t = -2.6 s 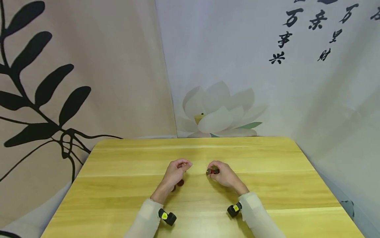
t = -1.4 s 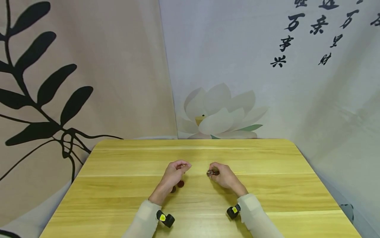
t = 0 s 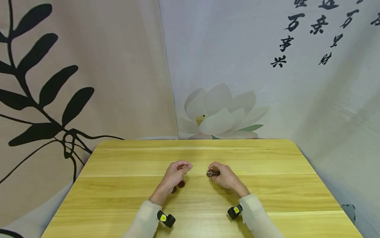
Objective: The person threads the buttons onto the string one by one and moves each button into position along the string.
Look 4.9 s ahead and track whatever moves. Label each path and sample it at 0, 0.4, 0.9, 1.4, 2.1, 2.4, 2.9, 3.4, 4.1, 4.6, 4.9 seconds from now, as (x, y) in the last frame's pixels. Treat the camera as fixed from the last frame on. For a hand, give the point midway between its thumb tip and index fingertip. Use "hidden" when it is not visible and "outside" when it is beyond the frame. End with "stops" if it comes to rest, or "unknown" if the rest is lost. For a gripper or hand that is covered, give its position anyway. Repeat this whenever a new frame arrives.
yellow string: (201, 171) (201, 170) (197, 168) (196, 168) (192, 169) stops
left hand: (188, 166) (188, 165) (187, 166) (186, 167) (183, 168) (179, 172) (179, 179) stops
right hand: (205, 174) (201, 170) (192, 167) (189, 169) stops

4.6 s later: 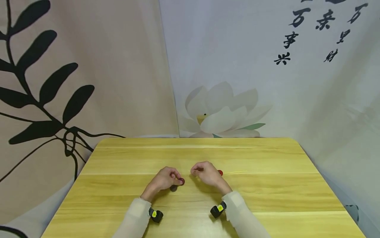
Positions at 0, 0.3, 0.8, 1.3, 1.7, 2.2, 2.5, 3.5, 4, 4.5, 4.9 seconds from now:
yellow string: (191, 172) (193, 171) (196, 168) (199, 167) (200, 165) (199, 163) (198, 162) (197, 165) stops
dark red button: (182, 181) (182, 180) (182, 176) (184, 171) (186, 167) (187, 164) (189, 163) (192, 163) stops
left hand: (178, 180) (178, 180) (177, 175) (178, 170) (180, 167) (182, 164) (183, 163) (187, 163) stops
right hand: (188, 172) (189, 170) (193, 168) (196, 168) (198, 167) (196, 164) (196, 164) (194, 166) stops

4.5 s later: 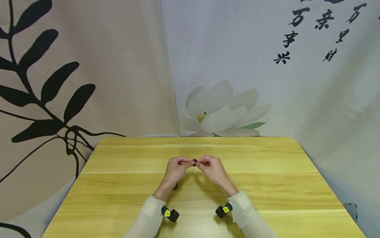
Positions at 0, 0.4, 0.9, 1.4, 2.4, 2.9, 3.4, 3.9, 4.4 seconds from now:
yellow string: (198, 164) (198, 165) (199, 167) (199, 166) (202, 166) (201, 167) (204, 167) stops

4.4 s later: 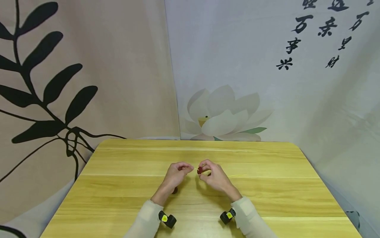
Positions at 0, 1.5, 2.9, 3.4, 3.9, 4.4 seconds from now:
yellow string: (205, 172) (198, 168) stops
dark red button: (200, 170) (201, 170) (205, 175) stops

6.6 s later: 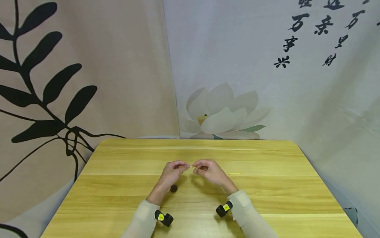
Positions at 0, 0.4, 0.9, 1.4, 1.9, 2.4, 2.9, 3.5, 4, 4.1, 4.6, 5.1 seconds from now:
left hand: (184, 166) (185, 166) (185, 166) (183, 171) (174, 177) (174, 183) (173, 186) (172, 187) (171, 186) (172, 186) (171, 182) (170, 182)
right hand: (190, 169) (190, 168) (190, 167) (193, 164) stops

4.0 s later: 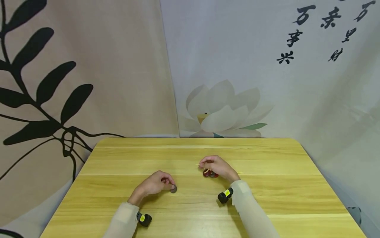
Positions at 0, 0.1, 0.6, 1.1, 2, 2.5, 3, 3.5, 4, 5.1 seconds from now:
gray-brown button: (173, 189) (174, 189) (173, 186) (173, 185) (174, 178) (176, 173) (179, 170) (181, 166) (184, 165) (187, 165)
left hand: (171, 187) (171, 187) (170, 183) (170, 183) (170, 176) (171, 171) (174, 168) (177, 164) (179, 163) (183, 163)
right hand: (196, 165) (196, 164) (196, 164) (196, 165) (195, 165) (194, 164) (193, 165) (191, 166) (190, 168) (190, 169)

